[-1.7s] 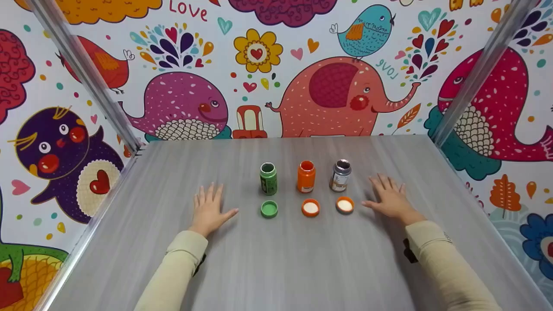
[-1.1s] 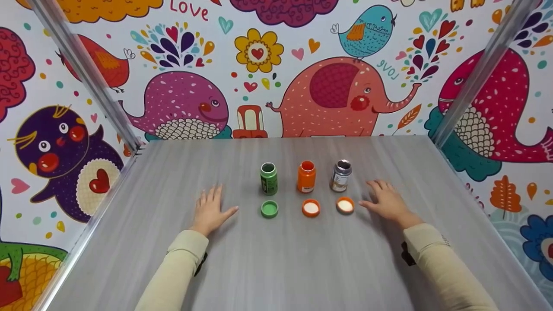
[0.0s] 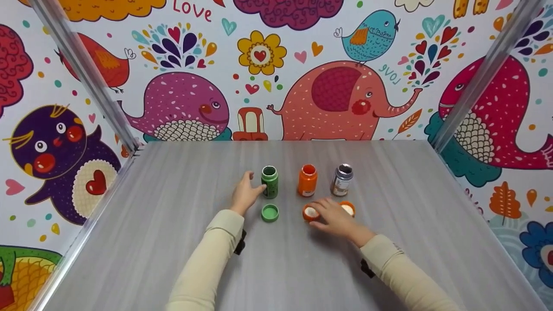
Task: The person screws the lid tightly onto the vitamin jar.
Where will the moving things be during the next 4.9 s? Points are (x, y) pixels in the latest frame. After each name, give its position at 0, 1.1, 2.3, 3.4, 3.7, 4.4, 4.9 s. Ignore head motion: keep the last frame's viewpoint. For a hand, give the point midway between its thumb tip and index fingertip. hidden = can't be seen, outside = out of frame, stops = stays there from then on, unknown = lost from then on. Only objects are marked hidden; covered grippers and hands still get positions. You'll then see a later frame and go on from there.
green vitamin jar: (270, 183) (270, 182) (241, 200) (247, 207) (247, 207) (250, 206) (258, 208)
green jar lid: (270, 213) (270, 213) (270, 213) (270, 213) (269, 212) (273, 202) (281, 195)
left hand: (259, 183) (269, 180) (239, 197) (246, 209) (247, 212) (250, 213) (258, 214)
right hand: (308, 218) (280, 225) (282, 224) (272, 216) (269, 216) (272, 206) (279, 199)

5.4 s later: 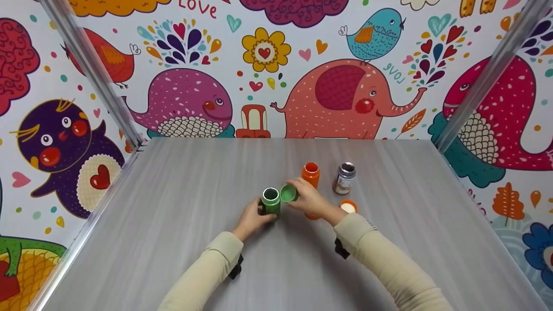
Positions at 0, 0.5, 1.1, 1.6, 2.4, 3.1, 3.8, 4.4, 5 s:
green jar lid: (289, 194) (287, 192) (281, 189) (274, 193) stops
right hand: (287, 197) (284, 196) (278, 195) (270, 197) (268, 199) stops

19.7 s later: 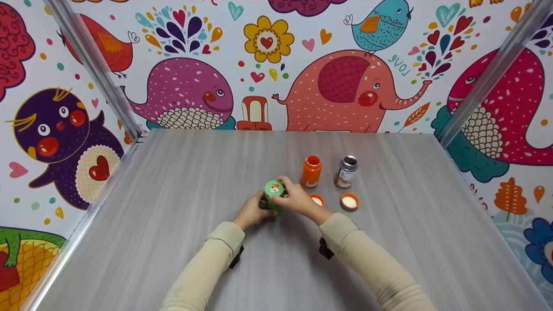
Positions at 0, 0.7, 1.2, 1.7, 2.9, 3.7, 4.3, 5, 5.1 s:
green vitamin jar: (274, 204) (274, 204) (275, 203) (275, 204) (277, 178) (274, 177) stops
green jar lid: (274, 188) (274, 188) (274, 189) (275, 188) (277, 161) (274, 164) (273, 160) stops
left hand: (274, 207) (274, 207) (275, 207) (275, 206) (269, 183) (275, 179) (271, 176) (262, 186) (263, 188)
right hand: (273, 193) (273, 193) (273, 193) (276, 193) (318, 179) (314, 175) (315, 171) (307, 171) (305, 173)

